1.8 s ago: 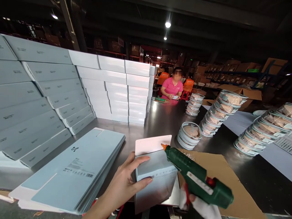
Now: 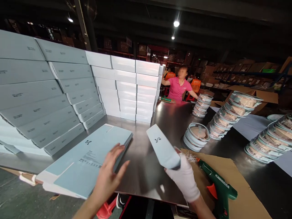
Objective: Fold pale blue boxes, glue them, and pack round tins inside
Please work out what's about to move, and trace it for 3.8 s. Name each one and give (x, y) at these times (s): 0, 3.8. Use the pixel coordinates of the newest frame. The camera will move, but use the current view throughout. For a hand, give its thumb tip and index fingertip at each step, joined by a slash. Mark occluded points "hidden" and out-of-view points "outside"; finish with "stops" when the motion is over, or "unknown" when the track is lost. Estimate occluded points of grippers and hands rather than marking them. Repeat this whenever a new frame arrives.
green hot glue gun: (218, 181) outside
pale blue box: (163, 147) (169, 138)
pale blue box: (87, 158) (154, 205)
left hand: (128, 158)/(126, 148) outside/(145, 191)
right hand: (166, 164)/(170, 149) outside

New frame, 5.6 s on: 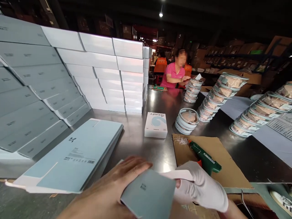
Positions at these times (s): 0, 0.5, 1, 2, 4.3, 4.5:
pale blue box: (148, 192) (127, 167) (155, 171) (146, 163) (151, 165) (150, 164)
left hand: outside/(144, 167) (110, 175)/(119, 162) (128, 183)/(142, 148) (130, 164)/(135, 155) (139, 175)/(138, 153) (136, 174)/(132, 157)
right hand: (179, 179)/(167, 182) (196, 113)/(194, 113) unknown

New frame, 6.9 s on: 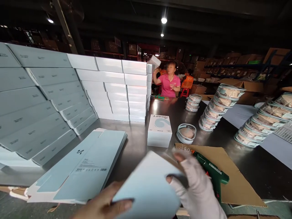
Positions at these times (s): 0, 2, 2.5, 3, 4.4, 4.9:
green hot glue gun: (212, 172) hidden (210, 203) (207, 168) stops
pale blue box: (147, 189) (159, 195) (157, 205) (164, 210) (137, 186) (142, 178)
round beauty tin: (186, 133) (186, 133) (186, 133) (186, 133) (186, 134) (192, 129)
left hand: (130, 189)/(136, 176) (148, 218)/(157, 191) (145, 213)/(146, 189) outside/(150, 200) (128, 194)/(130, 177) (129, 182)/(130, 176)

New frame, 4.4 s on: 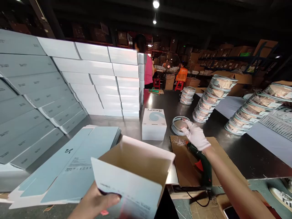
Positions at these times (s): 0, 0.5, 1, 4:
pale blue box: (132, 179) (137, 171) (150, 185) (144, 154)
round beauty tin: (181, 126) (186, 121) (181, 149) hidden
left hand: (122, 189)/(124, 172) (123, 177)/(125, 171) (125, 187)/(136, 156) unknown
right hand: (179, 128)/(178, 123) (192, 116)/(192, 114) (192, 125)/(192, 131) (274, 217)/(262, 210)

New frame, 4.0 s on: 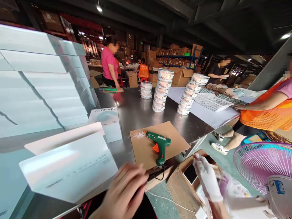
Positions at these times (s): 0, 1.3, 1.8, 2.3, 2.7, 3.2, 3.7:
green hot glue gun: (160, 142) (157, 139) (156, 137) (151, 135) (151, 135) (147, 133) (153, 134)
pale blue box: (71, 164) (71, 164) (71, 164) (71, 164) (74, 157) (81, 160) (80, 160)
long white glue stick: (204, 192) (185, 137) (185, 135) (173, 132) (173, 132) (174, 133) (178, 134)
right hand: (196, 158)/(193, 157) (169, 138)/(168, 133) (170, 136)/(172, 135) (156, 131)/(155, 127) (95, 144)/(93, 135) (140, 136)/(144, 130) (154, 136)/(152, 138)

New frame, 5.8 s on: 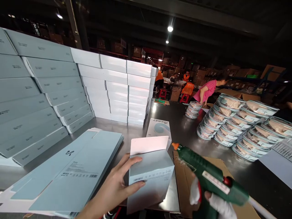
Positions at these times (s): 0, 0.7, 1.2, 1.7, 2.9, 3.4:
pale blue box: (150, 173) (146, 171) (143, 172) (155, 179) (162, 125) (162, 125)
pale blue box: (71, 170) (71, 170) (71, 170) (71, 170) (113, 191) (140, 192)
left hand: (138, 179)/(141, 160) (132, 185)/(139, 165) (135, 182)/(142, 173) (121, 164)/(124, 149) (66, 204)/(71, 202) (122, 205)/(131, 178)

